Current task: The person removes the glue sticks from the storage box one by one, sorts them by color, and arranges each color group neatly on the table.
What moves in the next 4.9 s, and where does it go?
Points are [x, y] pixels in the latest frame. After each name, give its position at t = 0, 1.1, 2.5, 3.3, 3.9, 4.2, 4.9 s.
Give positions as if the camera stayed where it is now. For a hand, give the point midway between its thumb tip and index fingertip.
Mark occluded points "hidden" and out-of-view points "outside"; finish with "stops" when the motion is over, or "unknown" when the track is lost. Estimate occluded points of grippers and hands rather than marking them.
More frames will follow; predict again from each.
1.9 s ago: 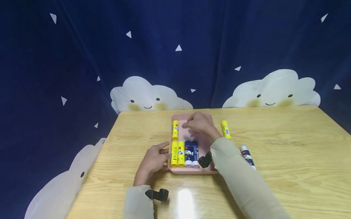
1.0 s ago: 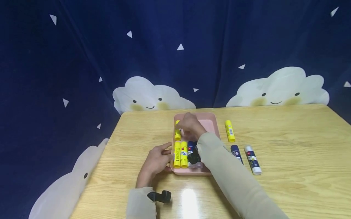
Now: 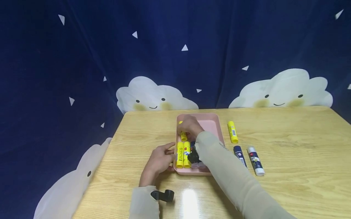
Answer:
yellow glue stick: [183, 131] [194, 126] [232, 123] [245, 128] stops
right hand: [182, 130] [195, 126] [231, 122] [246, 125] [248, 128] stops

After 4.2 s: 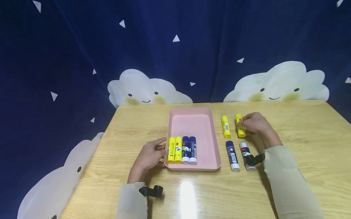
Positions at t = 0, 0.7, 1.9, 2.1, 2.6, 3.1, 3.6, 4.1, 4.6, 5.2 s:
right hand: [242, 123] [240, 125] [241, 126] [242, 125] [237, 121] [227, 121] [213, 124] [198, 135] [194, 141] [194, 145]

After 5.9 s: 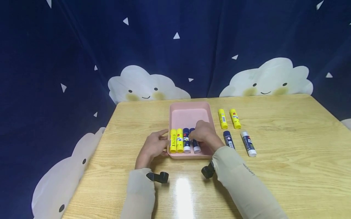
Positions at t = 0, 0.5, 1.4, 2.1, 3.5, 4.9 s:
dark blue glue stick: [195, 141] [199, 136] [217, 131] [236, 132] [263, 139] [263, 141]
right hand: [195, 136] [198, 131] [216, 127] [234, 126] [262, 132] [262, 135]

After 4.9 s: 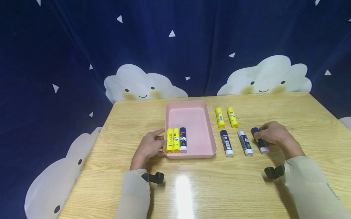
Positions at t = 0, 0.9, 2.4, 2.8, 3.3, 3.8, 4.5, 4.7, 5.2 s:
right hand: [259, 134] [258, 127] [216, 117] [207, 119] [196, 122] [189, 127] [186, 134] stops

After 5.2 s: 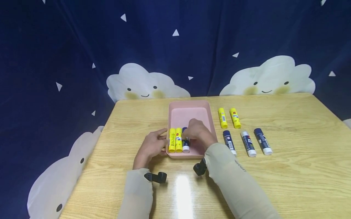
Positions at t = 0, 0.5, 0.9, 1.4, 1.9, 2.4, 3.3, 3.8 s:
dark blue glue stick with cartoon label: [186, 140] [188, 140] [189, 139] [194, 136] [205, 133] [216, 132] [237, 134] [252, 134]
right hand: [188, 135] [187, 136] [189, 134] [194, 131] [204, 129] [215, 129] [235, 128] [249, 128]

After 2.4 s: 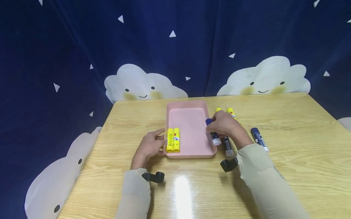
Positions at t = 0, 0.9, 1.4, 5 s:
dark blue glue stick with cartoon label: [213, 132] [234, 134] [249, 134] hidden
right hand: [212, 128] [231, 128] [246, 127] unknown

